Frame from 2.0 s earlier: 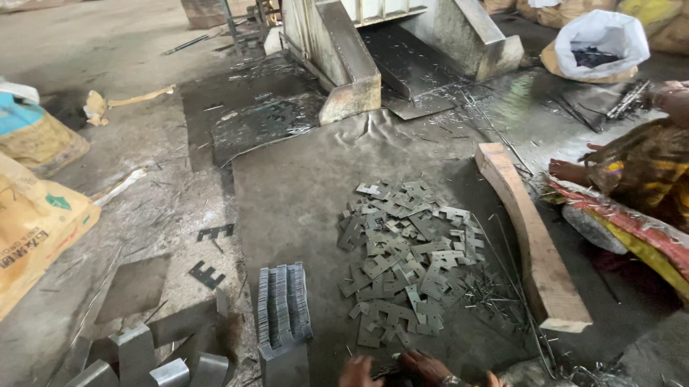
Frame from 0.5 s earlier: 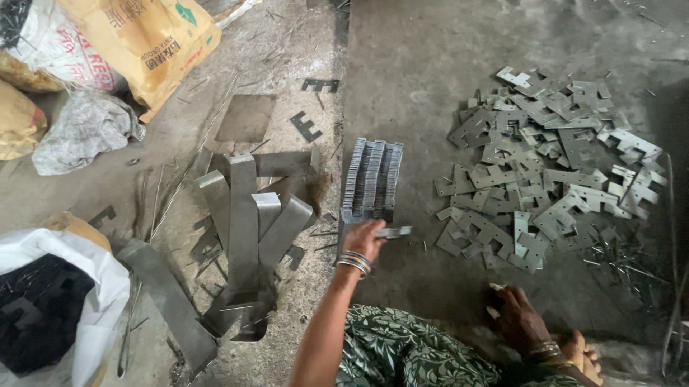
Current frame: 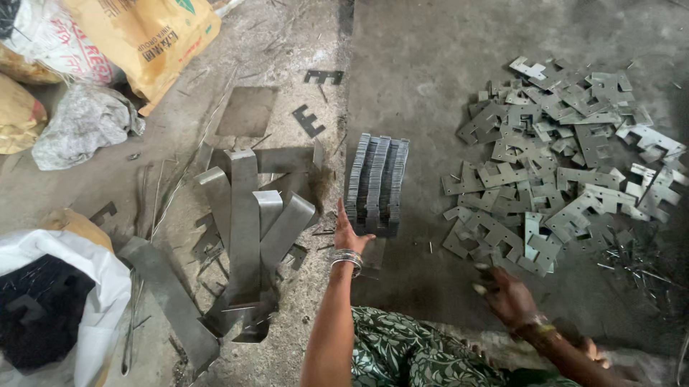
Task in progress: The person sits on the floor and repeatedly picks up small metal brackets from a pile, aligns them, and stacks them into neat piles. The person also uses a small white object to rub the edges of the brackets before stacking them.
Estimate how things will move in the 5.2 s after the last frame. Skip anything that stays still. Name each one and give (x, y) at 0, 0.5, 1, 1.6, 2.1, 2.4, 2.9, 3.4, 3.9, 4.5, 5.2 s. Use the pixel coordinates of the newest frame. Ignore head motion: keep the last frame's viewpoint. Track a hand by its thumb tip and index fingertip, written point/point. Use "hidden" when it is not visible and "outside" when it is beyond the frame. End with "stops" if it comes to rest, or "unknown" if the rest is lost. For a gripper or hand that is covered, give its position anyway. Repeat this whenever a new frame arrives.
bundle of E-shaped metal plates: hidden hidden hidden hidden (444, 280) (434, 269) (428, 277) (425, 276) (420, 274) (424, 269) (428, 271)
left hand: (378, 233)/(335, 193) (374, 240)/(346, 208) (372, 239)/(336, 206) (405, 248)/(382, 226) (421, 252)/(441, 263) (419, 253)/(440, 255) (427, 259)/(432, 261) (418, 259)/(421, 257) (413, 253)/(419, 254) (422, 254)/(425, 252) (425, 258)/(432, 256)
right hand: (483, 288)/(481, 270) (392, 262)/(409, 223) (472, 251)/(467, 239) (510, 269)/(524, 253) (491, 274)/(482, 251) (495, 250)/(511, 236) (473, 257)/(482, 235) (453, 250)/(468, 228) (466, 263)/(472, 238) (480, 269)/(464, 253) (530, 269)/(529, 240)

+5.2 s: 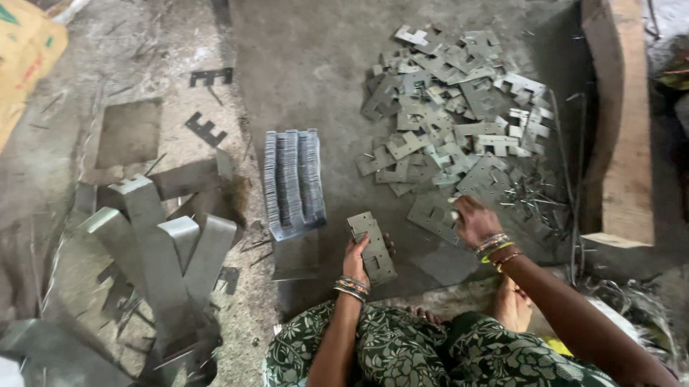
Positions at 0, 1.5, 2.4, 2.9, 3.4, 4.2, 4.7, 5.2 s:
bundle of E-shaped metal plates: (372, 248) (369, 255) (370, 250) (376, 256) (375, 257) (377, 259) (387, 257) (390, 261)
left hand: (367, 237)/(372, 233) (342, 238)/(354, 234) (343, 235)/(362, 232) (349, 232)/(369, 234) (359, 237)/(368, 237) (365, 236)/(368, 241) (351, 233)/(389, 235) (375, 231)/(368, 224)
right hand: (457, 220)/(450, 194) (439, 216)/(428, 196) (419, 245)/(411, 230) (429, 215)/(413, 206) (427, 221)/(406, 200) (437, 221)/(425, 214) (403, 234)/(395, 209) (389, 244)/(388, 219)

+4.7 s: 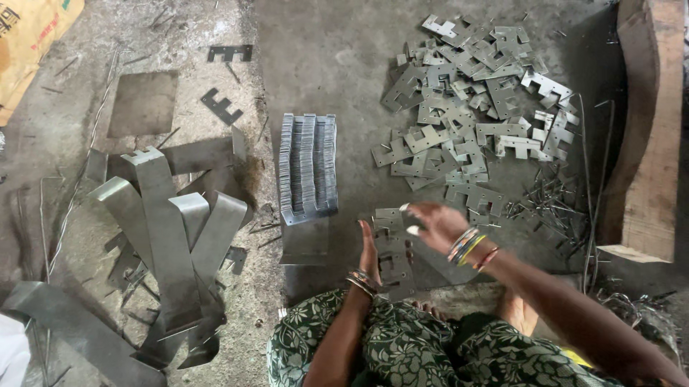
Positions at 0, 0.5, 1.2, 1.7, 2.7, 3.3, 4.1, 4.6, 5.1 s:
bundle of E-shaped metal plates: (392, 252) (395, 255) (378, 244) (376, 248) (382, 250) (405, 244) (397, 238) (413, 245) (402, 244)
left hand: (357, 224)/(395, 229) (382, 224)/(375, 217) (352, 228)/(376, 230) (351, 228)/(383, 236) (354, 231)/(370, 230) (395, 243)/(392, 236) (374, 223)/(373, 205) (400, 254)/(406, 234) (356, 224)/(374, 209)
right hand: (411, 229)/(405, 204) (396, 239)/(397, 213) (547, 200)/(566, 178) (468, 215)/(486, 186) (455, 238)/(477, 207) (416, 253)/(409, 229) (414, 249)/(413, 224) (423, 255)/(428, 225) (426, 251)/(426, 224)

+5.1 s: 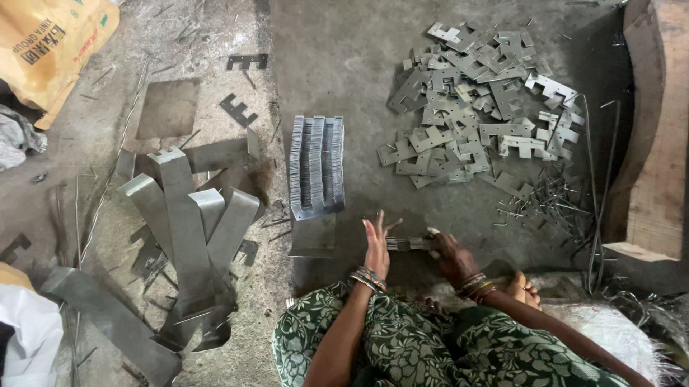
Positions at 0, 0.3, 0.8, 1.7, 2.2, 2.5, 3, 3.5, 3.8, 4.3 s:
bundle of E-shaped metal plates: (409, 244) (416, 234) (426, 232) (432, 231) (434, 235) (433, 235) (434, 237) (432, 237) (430, 232) (432, 231)
left hand: (363, 223)/(382, 210) (373, 220)/(390, 199) (400, 210)/(405, 195) (426, 261)/(410, 239) (421, 273)/(397, 246) (423, 267)/(404, 234) (424, 270)/(408, 246) (426, 267)/(396, 238) (419, 249)/(404, 217) (416, 237)/(409, 217)
right hand: (433, 251)/(432, 224) (448, 241)/(447, 222) (452, 239)/(451, 211) (450, 241)/(454, 211) (458, 243)/(457, 213) stops

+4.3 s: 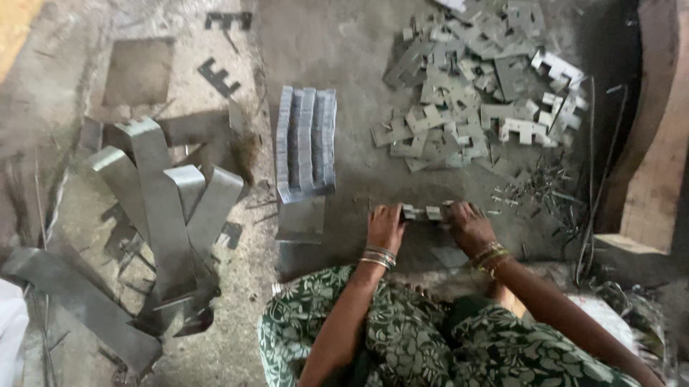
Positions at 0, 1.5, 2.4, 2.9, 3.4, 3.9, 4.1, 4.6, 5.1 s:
bundle of E-shaped metal plates: (423, 214) (422, 219) (462, 242) (462, 247) (463, 254) (465, 256) (466, 256) (467, 259) (459, 259)
left hand: (406, 220)/(400, 200) (410, 221)/(405, 207) (445, 233)/(442, 215) (454, 236)/(453, 211) (455, 244)/(453, 215) (455, 241)/(452, 217) (456, 241)/(453, 219) (459, 243)/(453, 222) (455, 249)/(445, 218)
right hand: (448, 225)/(447, 201) (444, 223)/(436, 197) (475, 248)/(454, 228) (479, 250)/(457, 228) (481, 256)/(454, 242) (481, 254)/(456, 245) (483, 254)/(458, 247) (485, 257)/(458, 250) (478, 254)/(450, 248)

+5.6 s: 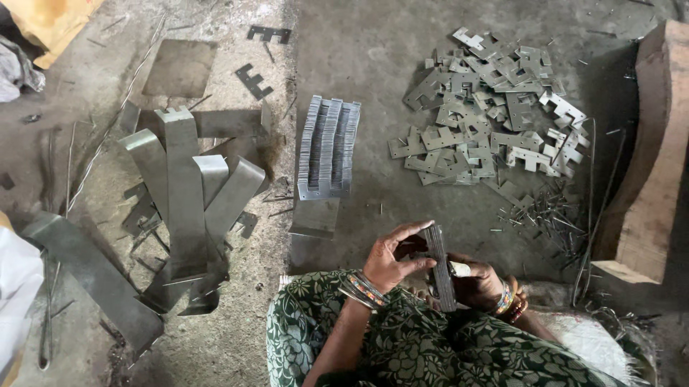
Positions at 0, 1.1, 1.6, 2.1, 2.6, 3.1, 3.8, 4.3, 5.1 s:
bundle of E-shaped metal plates: (440, 268) (437, 270) (437, 271) (433, 272) (439, 278) (439, 279) (434, 263) (431, 266) (422, 240)
left hand: (435, 266)/(431, 223) (433, 266)/(429, 227) (432, 266)/(428, 228) (430, 270)/(426, 229) (429, 265)/(426, 236) (431, 265)/(428, 238) (414, 250)/(417, 241) (415, 249)/(414, 243) (406, 246)/(406, 228)
right hand: (456, 266)/(427, 257) (452, 268)/(424, 259) (449, 269)/(424, 263) (447, 270)/(421, 255) (455, 275)/(423, 261) (458, 276)/(421, 264) (448, 276)/(437, 250) (445, 275)/(432, 254) (443, 256)/(436, 236)

